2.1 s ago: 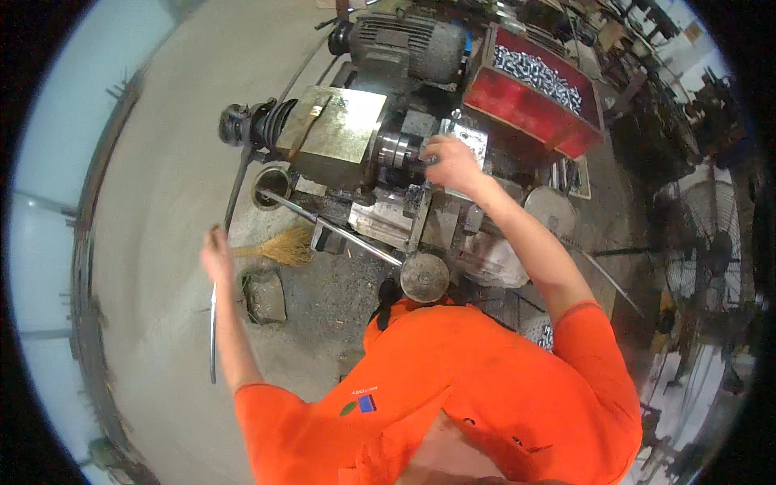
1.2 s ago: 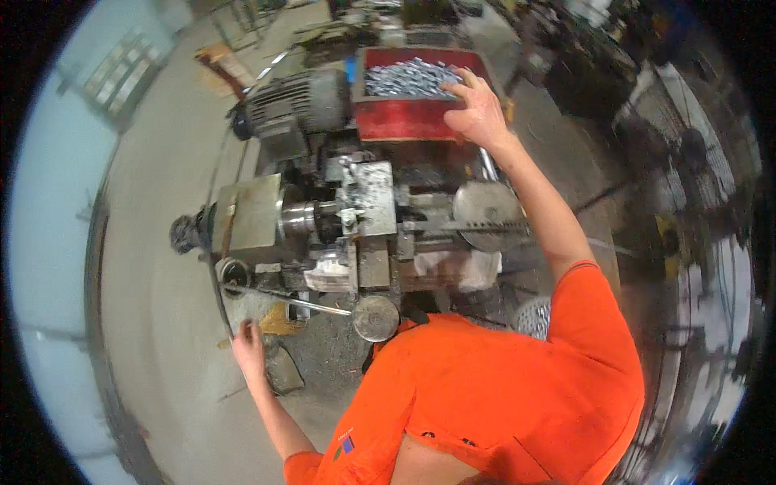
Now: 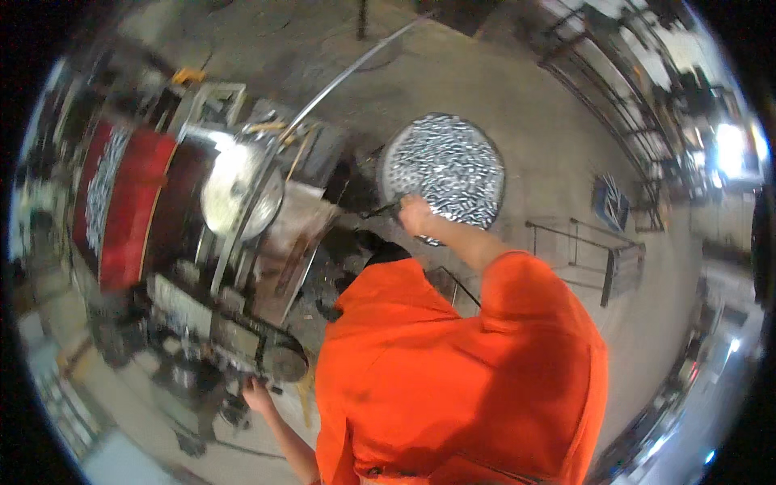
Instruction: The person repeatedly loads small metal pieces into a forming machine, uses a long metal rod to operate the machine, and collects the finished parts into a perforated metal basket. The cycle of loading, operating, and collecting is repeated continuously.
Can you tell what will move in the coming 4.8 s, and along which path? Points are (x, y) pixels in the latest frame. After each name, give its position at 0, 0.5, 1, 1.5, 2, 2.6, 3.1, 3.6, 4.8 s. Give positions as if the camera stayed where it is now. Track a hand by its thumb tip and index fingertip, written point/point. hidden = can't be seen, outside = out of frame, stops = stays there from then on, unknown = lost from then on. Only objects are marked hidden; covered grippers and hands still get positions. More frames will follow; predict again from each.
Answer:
long curved steel clamp lever: (236, 450) (236, 450) (236, 450) (236, 450) (236, 450) (284, 448) (273, 466) stops
steel feed lever on round disc: (346, 75) (346, 75) (346, 75) (346, 75) (346, 75) (346, 75) (346, 75) (346, 75) (357, 201)
sliding steel tool carriage: (182, 309) (182, 309) (182, 309) (182, 309) (182, 309) (182, 309) (182, 309) (182, 309) (198, 287)
small metal piece: (401, 207) (353, 231) (285, 275) (264, 328) (187, 344) stops
left hand: (251, 375)/(253, 374) (228, 346)/(226, 337) (285, 281)/(293, 284) (264, 331)/(271, 334) (286, 463)/(280, 460) (320, 443)/(322, 446) (308, 469)/(301, 472) (287, 378)/(283, 377) (243, 403)/(248, 405)
right hand: (410, 227)/(409, 219) (360, 257)/(351, 242) (306, 313)/(305, 297) (291, 344)/(284, 338) (199, 344)/(194, 338) (193, 344)/(191, 337) (197, 342)/(194, 337) (246, 273)/(230, 269) (383, 213)/(386, 208)

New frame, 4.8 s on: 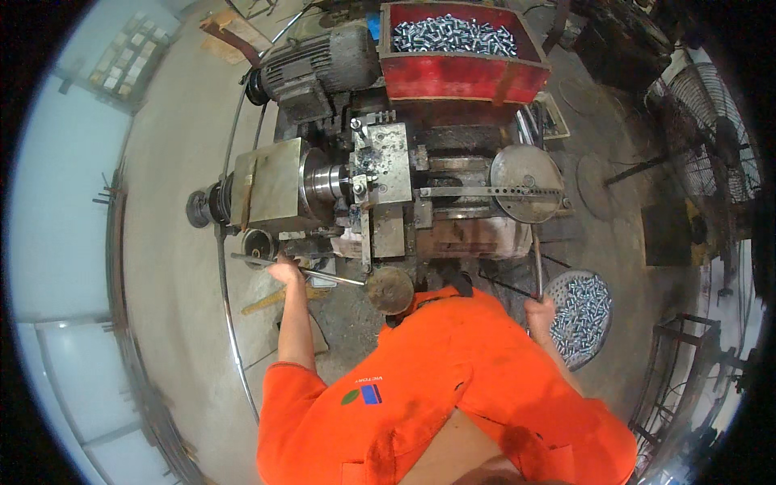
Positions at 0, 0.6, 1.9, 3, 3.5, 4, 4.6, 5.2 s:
steel feed lever on round disc: (538, 276) (595, 236) (619, 225) stops
small metal piece: hidden hidden hidden hidden (546, 335) (557, 299) (512, 265) (383, 261)
left hand: (279, 249)/(279, 254) (289, 258)/(294, 266) (315, 282)/(308, 277) (285, 272)/(281, 266) (321, 257)/(320, 253) (327, 256)/(324, 256) (369, 248)/(375, 249) (376, 255)/(389, 260)
right hand: (534, 299)/(536, 299) (598, 246)/(607, 242) (433, 188)/(425, 168) (462, 116)/(450, 86) (535, 342)/(538, 339) (554, 304)/(557, 304) (517, 284)/(512, 272) (400, 293)/(381, 273)

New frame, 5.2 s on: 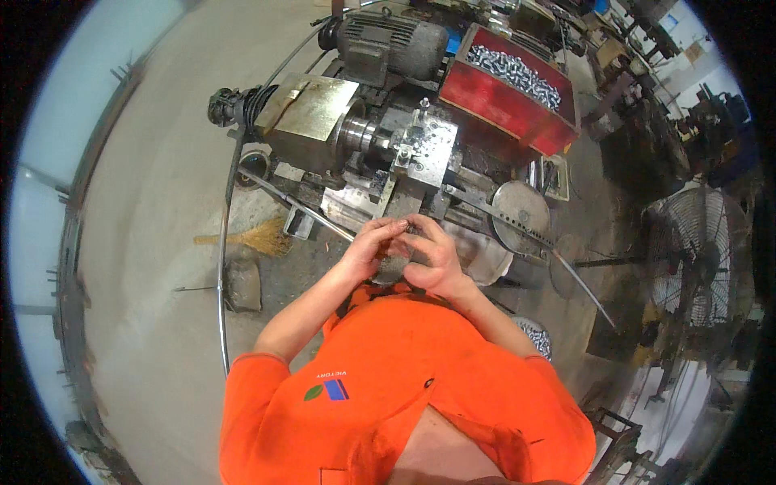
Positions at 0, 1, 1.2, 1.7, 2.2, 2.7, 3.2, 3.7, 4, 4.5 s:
long curved steel clamp lever: (223, 242) (223, 242) (222, 245) (188, 221) (191, 214) stops
steel feed lever on round disc: (582, 287) (582, 287) (582, 287) (582, 287) (582, 287) (582, 287) (571, 295) (500, 305) (505, 301) (585, 287)
small metal piece: (404, 227) (383, 145) (380, 140) (395, 147) (389, 147) stops
left hand: (399, 219)/(406, 230) (219, 267)/(210, 259) (231, 278)/(223, 272) (178, 255)/(176, 250) (248, 228)/(243, 223) (282, 223)/(282, 219) (272, 188)/(271, 196) (274, 186)/(275, 189) (272, 190)/(270, 194) (279, 205)/(279, 215)
right hand: (411, 262)/(403, 235) (387, 153)/(384, 147) (385, 148)/(386, 145) (396, 153)/(396, 150) (416, 178)/(411, 163) (536, 271)/(540, 254) (561, 297)/(568, 295) (482, 324)/(485, 325) (487, 324)/(488, 323) (561, 282)/(580, 270)

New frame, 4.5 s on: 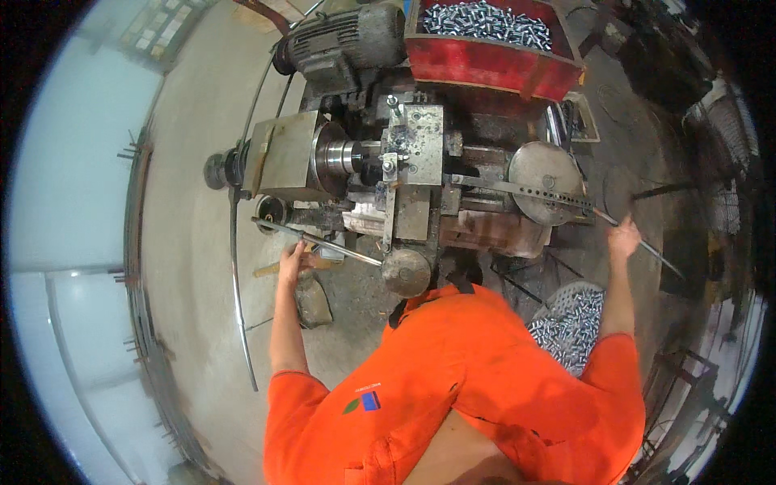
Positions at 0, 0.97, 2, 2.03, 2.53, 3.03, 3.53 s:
long curved steel clamp lever: (235, 279) (235, 279) (250, 278) (250, 277) (269, 290) (258, 267) (252, 260)
small metal piece: (375, 159) (375, 159) (375, 159) (375, 159) (370, 157) (471, 45) hidden
left hand: (301, 242)/(306, 248) (335, 256)/(326, 248) (246, 323)/(255, 333) (248, 323)/(255, 334) (268, 331)/(281, 342) (266, 316)/(268, 322) (354, 233)/(348, 231)
right hand: (608, 233)/(626, 215) (548, 256)/(550, 243) (377, 172)/(378, 161) (378, 171)/(379, 161) (375, 167)/(379, 160) (472, 74)/(470, 56) (500, 292)/(502, 281)

